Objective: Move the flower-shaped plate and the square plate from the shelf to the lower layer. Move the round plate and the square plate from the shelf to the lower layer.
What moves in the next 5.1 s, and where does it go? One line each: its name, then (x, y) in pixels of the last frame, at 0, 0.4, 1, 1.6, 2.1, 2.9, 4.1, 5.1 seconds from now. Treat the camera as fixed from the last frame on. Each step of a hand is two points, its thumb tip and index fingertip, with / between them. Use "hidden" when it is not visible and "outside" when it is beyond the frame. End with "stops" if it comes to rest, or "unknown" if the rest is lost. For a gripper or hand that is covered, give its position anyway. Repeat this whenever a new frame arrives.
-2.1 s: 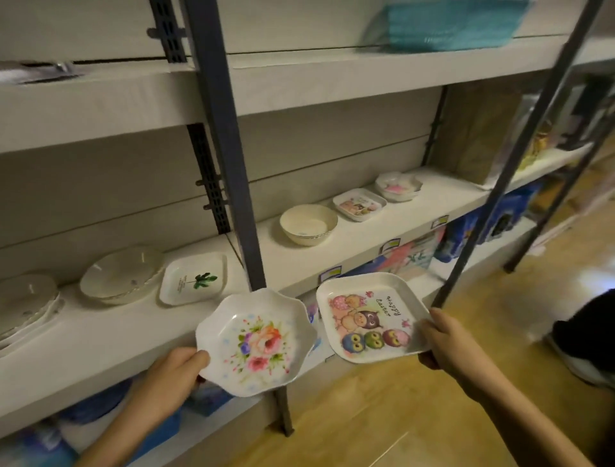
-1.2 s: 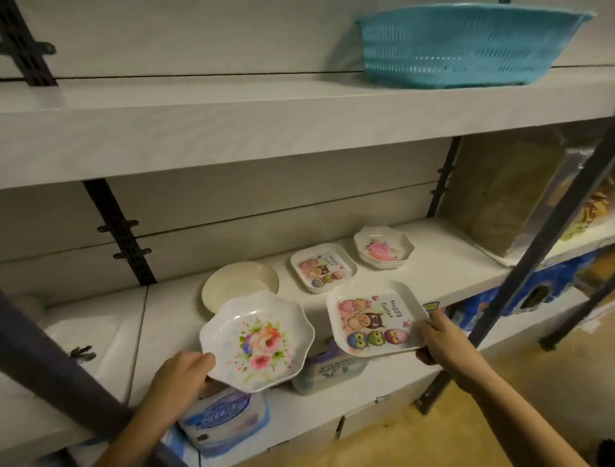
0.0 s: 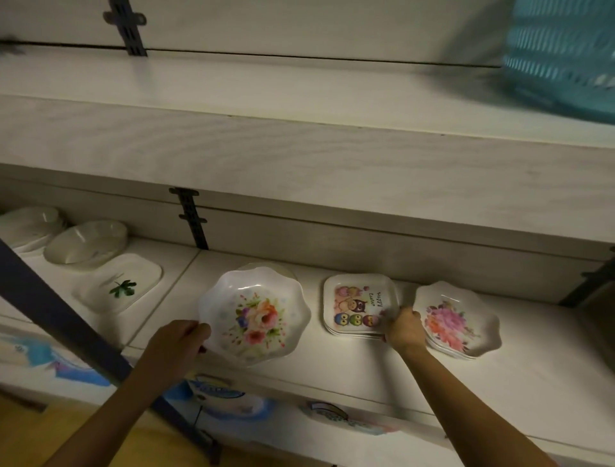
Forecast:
flower-shaped plate with multicolor bouquet: (255, 315) (283, 310) (414, 315) (451, 314) (457, 316) stops
left hand: (214, 324)/(207, 344) (247, 320)/(241, 336) (386, 319)/(377, 338) (420, 305)/(415, 319) (430, 306)/(422, 319) (317, 402)/(299, 419) outside (23, 253)/(12, 262)
right hand: (379, 319)/(395, 315) (392, 324)/(394, 315) (539, 374)/(525, 362) (604, 393)/(581, 379) (591, 391)/(569, 378) (422, 395)/(404, 384) outside (104, 288)/(108, 286)

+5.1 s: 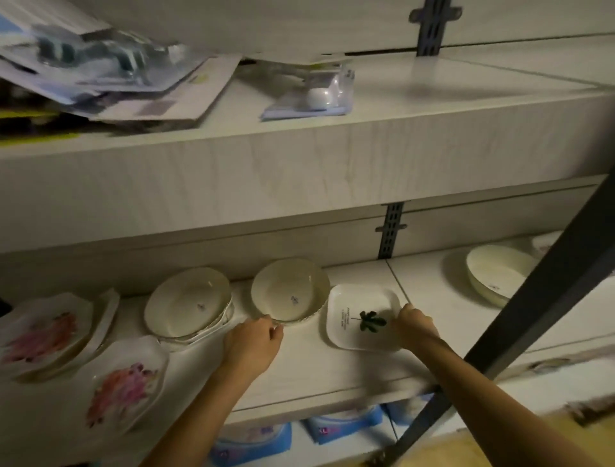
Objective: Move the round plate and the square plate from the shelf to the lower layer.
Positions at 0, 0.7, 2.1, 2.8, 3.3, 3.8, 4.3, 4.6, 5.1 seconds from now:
square plate with green leaf: (364, 317) (371, 322) (417, 413) outside outside outside (578, 253) (565, 255) (590, 253)
round cream plate: (289, 289) (290, 290) (266, 372) outside (591, 361) (573, 300) (564, 301) (580, 300) (521, 289)
left hand: (280, 318)/(270, 334) (270, 307)/(258, 318) (216, 394)/(200, 427) outside (611, 384)/outside (608, 317)/outside outside outside (565, 311)/(600, 326)
right hand: (392, 321)/(397, 317) (405, 327)/(412, 320) (492, 423)/(485, 422) outside outside outside outside/(614, 242) (614, 248)/(602, 245) outside

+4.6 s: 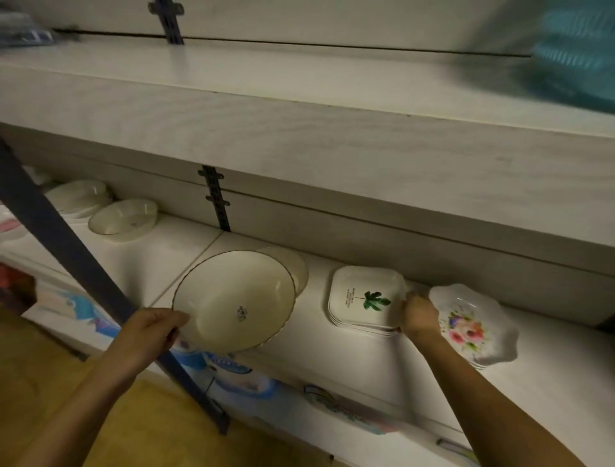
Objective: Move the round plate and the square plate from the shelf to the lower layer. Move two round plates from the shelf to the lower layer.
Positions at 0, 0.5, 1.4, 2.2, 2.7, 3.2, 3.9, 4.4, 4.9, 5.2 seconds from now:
round cream plate: (234, 300) (244, 284) (270, 275) (268, 270) stops
round cream plate: (123, 219) (123, 219) (123, 219) (123, 219) (123, 219) (123, 219) (123, 219) (122, 218) (71, 210) (54, 213)
left hand: (187, 311)/(184, 338) (201, 296)/(189, 311) (240, 273)/(216, 288) (44, 310)/(33, 323) outside outside outside outside (32, 190)/(28, 198) (40, 197)/(41, 200)
right hand: (405, 309)/(408, 305) (381, 311)/(382, 309) (322, 346)/(331, 335) (122, 304)/(136, 295) outside/(5, 284) outside/(12, 252) (88, 227)/(114, 235) (118, 236)/(132, 237) (72, 221)/(89, 227) (55, 228)/(73, 231)

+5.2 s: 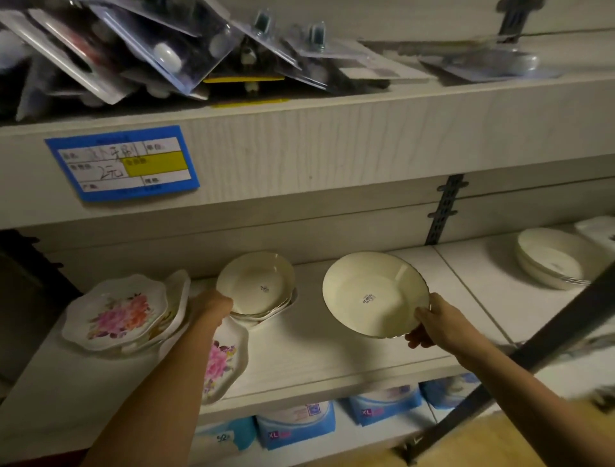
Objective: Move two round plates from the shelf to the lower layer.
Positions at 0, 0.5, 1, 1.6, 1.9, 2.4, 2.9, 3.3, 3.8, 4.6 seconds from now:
round cream plate: (375, 294) (381, 296) (490, 350) outside outside outside outside (571, 247) (601, 245) hidden
round cream plate: (256, 283) (259, 273) (336, 305) (526, 387) outside outside outside outside (603, 270) (543, 254)
left hand: (226, 302)/(225, 306) (220, 280)/(216, 296) (298, 309)/(285, 325) (520, 397)/(506, 415) outside outside outside outside (612, 293)/outside (559, 257)/(543, 274)
right hand: (415, 306)/(411, 303) (424, 312)/(419, 306) (551, 379)/(542, 376) outside outside outside outside (598, 251)/(591, 255) outside outside

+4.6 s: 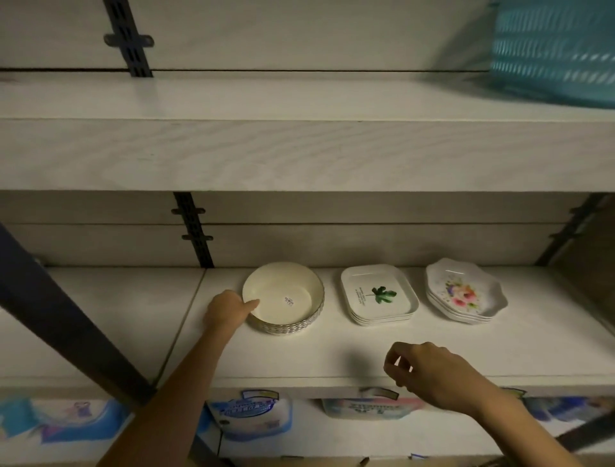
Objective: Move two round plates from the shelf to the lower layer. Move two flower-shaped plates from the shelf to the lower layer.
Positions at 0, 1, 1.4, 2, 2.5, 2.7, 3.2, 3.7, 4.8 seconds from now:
left hand: (257, 298)/(240, 314) outside outside outside outside outside outside outside outside
right hand: (380, 361)/(381, 366) (49, 434)/(72, 432) outside outside outside outside outside outside outside

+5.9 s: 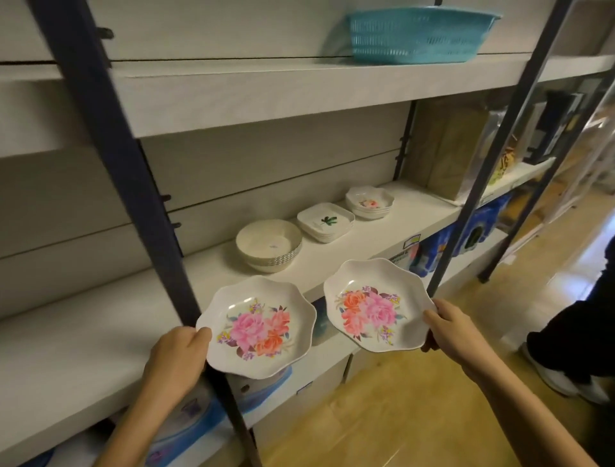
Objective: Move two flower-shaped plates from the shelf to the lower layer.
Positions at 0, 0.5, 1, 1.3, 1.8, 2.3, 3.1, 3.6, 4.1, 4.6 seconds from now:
flower-shaped plate with pink roses: (378, 304) (408, 224) (407, 191) (390, 187) (371, 196) (371, 196) hidden hidden hidden hidden
flower-shaped plate with pink roses: (257, 326) (300, 262) (332, 226) (337, 218) (331, 216) (334, 214) (354, 208) (361, 203) stops
left hand: (208, 327)/(200, 357) (277, 255)/(283, 272) (331, 223)/(347, 227) (338, 215)/(355, 218) (334, 209)/(350, 214) (338, 206)/(353, 210) (358, 193)/(357, 203) (365, 186)/(371, 193) (369, 203)/(370, 212) (344, 291)/(337, 307)
right hand: (424, 311)/(416, 320) (436, 225)/(430, 229) (423, 183)/(423, 194) (405, 179)/(402, 187) (386, 181)/(383, 191) (387, 181)/(383, 179) (434, 185)/(428, 190) (434, 185)/(427, 190) (402, 202)/(392, 207) (361, 245)/(350, 255)

